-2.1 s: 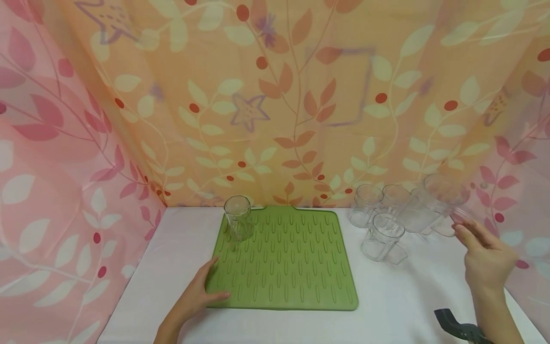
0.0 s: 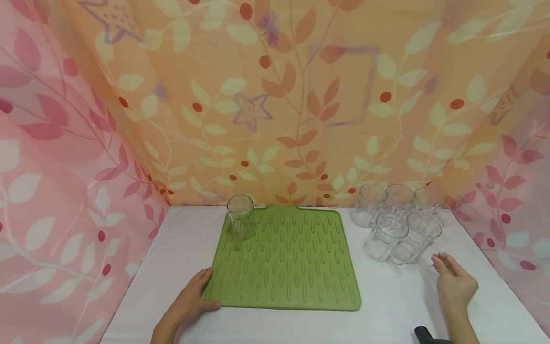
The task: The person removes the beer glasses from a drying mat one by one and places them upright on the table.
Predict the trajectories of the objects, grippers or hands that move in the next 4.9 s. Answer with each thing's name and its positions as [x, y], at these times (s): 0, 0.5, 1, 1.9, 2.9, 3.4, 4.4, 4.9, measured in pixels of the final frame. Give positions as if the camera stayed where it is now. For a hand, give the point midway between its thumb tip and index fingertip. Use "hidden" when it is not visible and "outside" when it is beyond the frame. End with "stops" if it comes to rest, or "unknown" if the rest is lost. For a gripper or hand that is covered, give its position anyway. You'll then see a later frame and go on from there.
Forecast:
right hand: [439, 253] [441, 257] [445, 239] [347, 228] [272, 225] [244, 234] [232, 237] [244, 231]

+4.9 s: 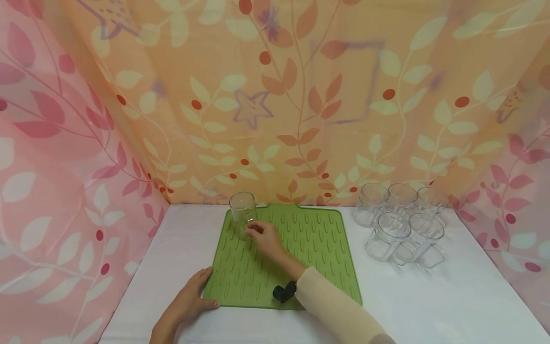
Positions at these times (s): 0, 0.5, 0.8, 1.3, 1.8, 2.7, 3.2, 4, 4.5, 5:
clear glass beer mug: [244, 215] [250, 216] [254, 216] [264, 216] [273, 215] [292, 220] [300, 226] [300, 224] [299, 224] [291, 225]
left hand: [213, 289] [213, 289] [214, 289] [213, 289] [213, 289] [213, 289] [213, 289] [211, 289] [226, 268] [239, 250]
right hand: [244, 231] [261, 223] [268, 221] [279, 219] [290, 218] [314, 227] [322, 236] stops

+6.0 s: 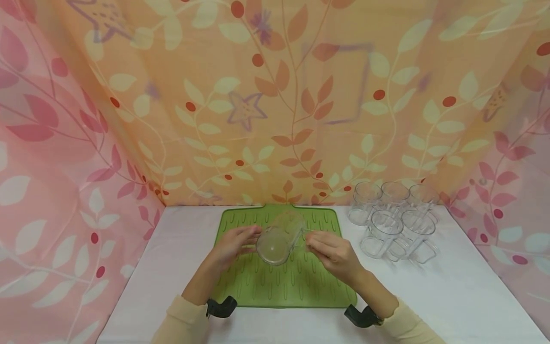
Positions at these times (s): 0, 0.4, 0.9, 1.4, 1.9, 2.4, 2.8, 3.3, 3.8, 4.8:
clear glass beer mug: [280, 238] [280, 241] [279, 242] [279, 242] [279, 242] [277, 241] [277, 242] [279, 246] [281, 248] [283, 251]
left hand: [260, 230] [268, 229] [274, 229] [277, 232] [277, 231] [272, 233] [273, 236] [272, 238] [276, 247] [278, 251]
right hand: [305, 248] [303, 251] [303, 253] [301, 253] [301, 252] [307, 243] [311, 238] [312, 237] [309, 241] [310, 246]

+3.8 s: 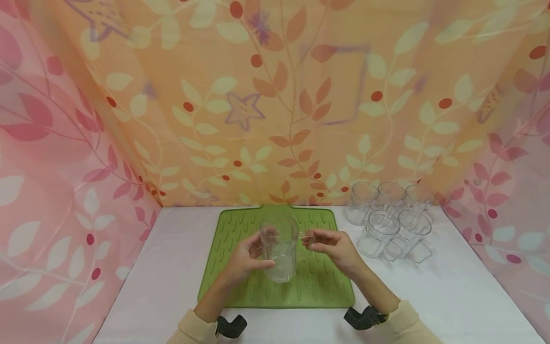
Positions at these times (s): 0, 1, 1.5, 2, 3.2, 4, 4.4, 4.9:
clear glass beer mug: [279, 248] [281, 251] [285, 248] [302, 235] [367, 191] [415, 188] [430, 189] [448, 192]
left hand: [274, 247] [276, 251] [279, 249] [271, 254] [230, 262] [213, 276] [210, 282] [208, 288]
right hand: [307, 241] [309, 246] [313, 242] [331, 232] [400, 197] [449, 201] [464, 205] [484, 208]

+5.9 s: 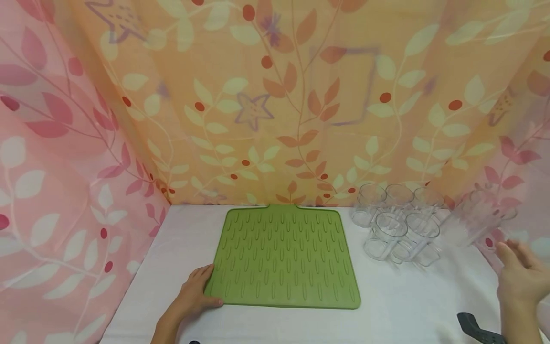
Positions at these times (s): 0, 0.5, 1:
clear glass beer mug: [470, 218] [459, 235] hidden
right hand: [505, 239] [491, 250] unknown

